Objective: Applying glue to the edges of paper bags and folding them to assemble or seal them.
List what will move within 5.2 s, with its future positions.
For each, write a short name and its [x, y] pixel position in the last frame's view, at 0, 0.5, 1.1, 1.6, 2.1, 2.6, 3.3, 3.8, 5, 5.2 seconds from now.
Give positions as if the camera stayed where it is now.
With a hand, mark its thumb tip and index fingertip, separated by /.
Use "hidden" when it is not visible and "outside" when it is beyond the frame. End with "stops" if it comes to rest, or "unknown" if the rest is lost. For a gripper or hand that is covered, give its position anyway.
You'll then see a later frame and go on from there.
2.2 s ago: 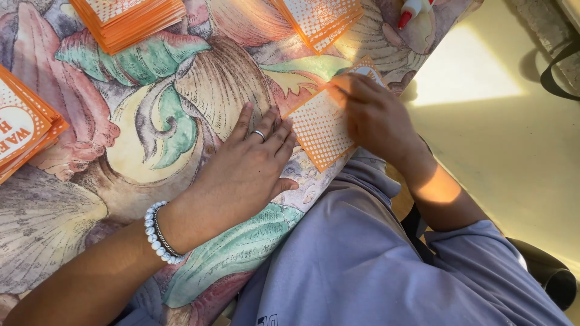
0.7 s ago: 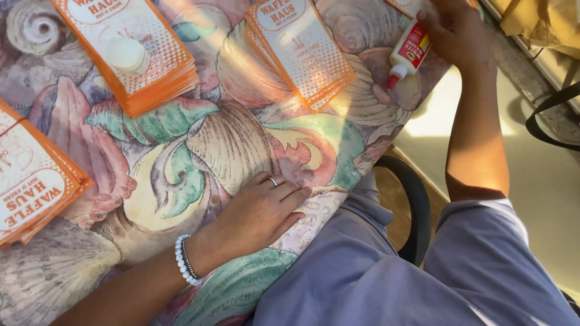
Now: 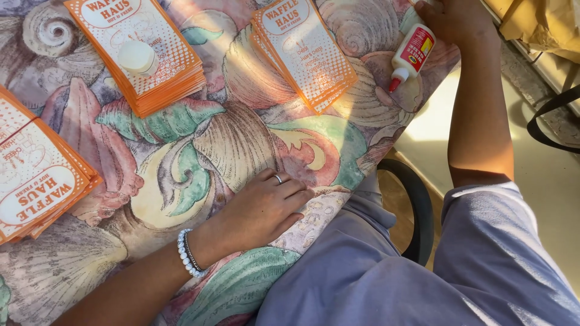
white glue bottle with red tip: [413, 51] [413, 51] [413, 51] [413, 51] [413, 51] [413, 51] [403, 37] [405, 43] [373, 160] [361, 165]
orange and white waffle paper bag: [306, 48] [306, 48] [310, 49] [338, 41] [307, 76] [313, 80] [319, 98] [316, 104] [309, 106] [308, 107]
left hand: [302, 215]/[311, 197] [308, 192]/[311, 165] [304, 132]/[303, 89] [293, 100]/[303, 63] [301, 124]/[307, 99] [303, 130]/[302, 111] [307, 147]/[325, 120] [315, 157]/[325, 117] [311, 168]/[329, 131] [311, 169]/[329, 131]
right hand: [420, 5]/[429, 1] [410, 4]/outside [345, 64]/[358, 34] [347, 73]/[355, 76] [337, 126]/[330, 90] [347, 116]/[350, 89] [402, 63]/[399, 47] [415, 52]/[421, 37] [339, 165]/[349, 155] [333, 166]/[342, 160]

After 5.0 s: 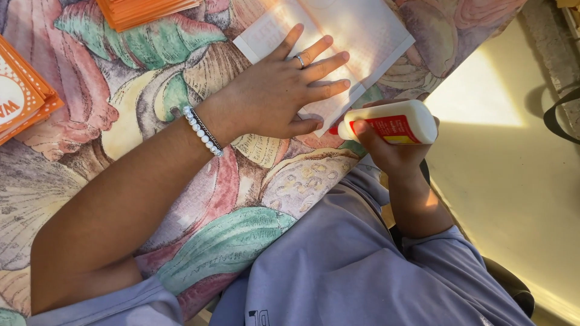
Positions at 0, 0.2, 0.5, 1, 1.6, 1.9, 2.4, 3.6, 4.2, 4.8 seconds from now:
white glue bottle with red tip: [391, 123] [376, 128] [399, 107] [402, 106] [388, 119] [420, 92] [417, 94] [424, 91] [466, 87] [494, 101]
orange and white waffle paper bag: [331, 45] [330, 46] [330, 45] [330, 47] [327, 47] [328, 47] [328, 48] [329, 47] [327, 50] [339, 63]
left hand: [318, 126]/[346, 84] [319, 126]/[346, 85] [317, 125]/[347, 85] [318, 124]/[347, 85] [317, 125]/[346, 81] [318, 124]/[347, 82] [318, 124]/[348, 81] [318, 125]/[348, 80] [331, 134]/[356, 88] [352, 119]/[364, 79]
right hand: [353, 124]/[366, 114] [345, 126]/[357, 119] [367, 103]/[382, 105] [375, 99]/[391, 100] [368, 104]/[383, 104] [398, 84]/[415, 91] [405, 84]/[424, 91] [412, 77]/[431, 88] [453, 72]/[459, 77] [491, 89]/[476, 92]

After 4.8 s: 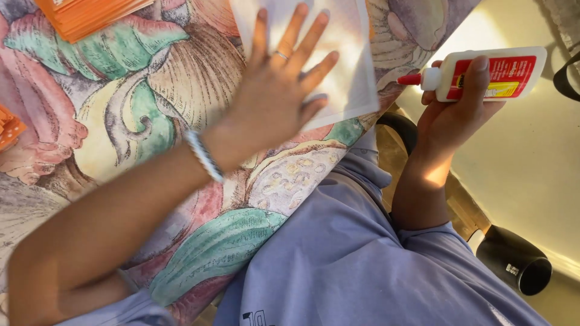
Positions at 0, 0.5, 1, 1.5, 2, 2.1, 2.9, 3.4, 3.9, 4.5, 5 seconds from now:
white glue bottle with red tip: [485, 76] [367, 135] [365, 140] [356, 144] [371, 134] [390, 121] [402, 111] [433, 88] [456, 72] [487, 25] [471, 6]
orange and white waffle paper bag: [313, 50] [303, 56] [302, 62] [301, 62] [301, 60] [303, 61] [316, 66] [316, 65] [311, 60] [306, 56] [321, 60]
left hand: [332, 110]/[343, 64] [305, 133]/[326, 93] [305, 138]/[326, 92] stops
right hand: [480, 62]/[466, 66] [352, 129]/[366, 119] [352, 123]/[372, 114] [356, 124]/[378, 111] [369, 113]/[387, 106] [380, 104]/[397, 102] [401, 93]/[412, 90] [424, 71]/[431, 81] [450, 57]/[458, 66] [487, 5]/[485, 15] unknown

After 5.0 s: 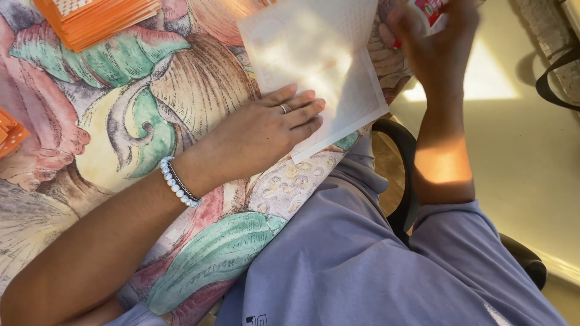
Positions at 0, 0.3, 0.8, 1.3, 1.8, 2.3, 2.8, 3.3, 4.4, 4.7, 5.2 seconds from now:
white glue bottle with red tip: [453, 15] outside stops
orange and white waffle paper bag: [317, 68] [333, 105] [322, 191] [333, 115] [316, 111] [322, 112] [322, 122] [319, 118] [309, 130] [313, 130] [314, 115]
left hand: [289, 136]/[323, 121] [302, 153]/[295, 150] [311, 120]/[323, 140] [287, 95]/[286, 104] [285, 90]/[280, 63] [286, 98]/[283, 83] [292, 98]/[289, 74] [289, 98]/[288, 81] [286, 103]/[291, 94] [282, 105]/[293, 94] [277, 97]/[274, 88]

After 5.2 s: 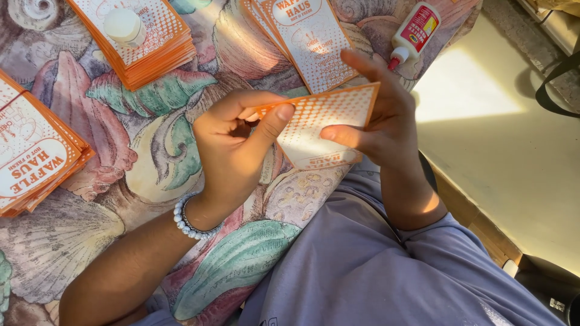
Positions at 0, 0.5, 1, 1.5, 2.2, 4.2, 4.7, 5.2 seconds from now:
orange and white waffle paper bag: [319, 125] [330, 96] [332, 108] [330, 101] [330, 123] [323, 135] [329, 136] [331, 137]
left hand: [289, 110]/[286, 104] [289, 96]/[295, 90] [286, 91]/[293, 91] [278, 86]/[281, 96] [275, 117]/[270, 94] [301, 186]/[301, 146] [310, 169]/[302, 131] [308, 163]/[294, 111]
right hand: [324, 137]/[344, 60] [362, 130]/[377, 49] [378, 102]/[406, 36] [391, 78]/[435, 30] [368, 81]/[377, 76] unknown

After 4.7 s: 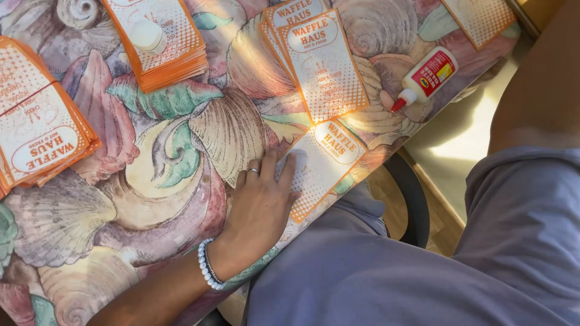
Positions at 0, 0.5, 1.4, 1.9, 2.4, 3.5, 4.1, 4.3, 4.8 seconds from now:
white glue bottle with red tip: [428, 76] [428, 76] [428, 76] [428, 76] [428, 76] [428, 76] [428, 74] [430, 79] [556, 87]
orange and white waffle paper bag: [319, 166] [321, 166] [462, 39] [456, 28] [460, 26] [470, 46] [470, 46] hidden hidden
orange and white waffle paper bag: [324, 66] [324, 66] [324, 66] [324, 66] [324, 66] [329, 69] [324, 93] [325, 96] [323, 98]
left hand: [295, 194]/[293, 157] [295, 187]/[289, 136] [347, 95]/[342, 62] [322, 94]/[323, 56] [321, 93]/[322, 56] [306, 75]/[310, 82] [323, 130]/[328, 89] [319, 135]/[331, 101] [309, 127]/[330, 111]

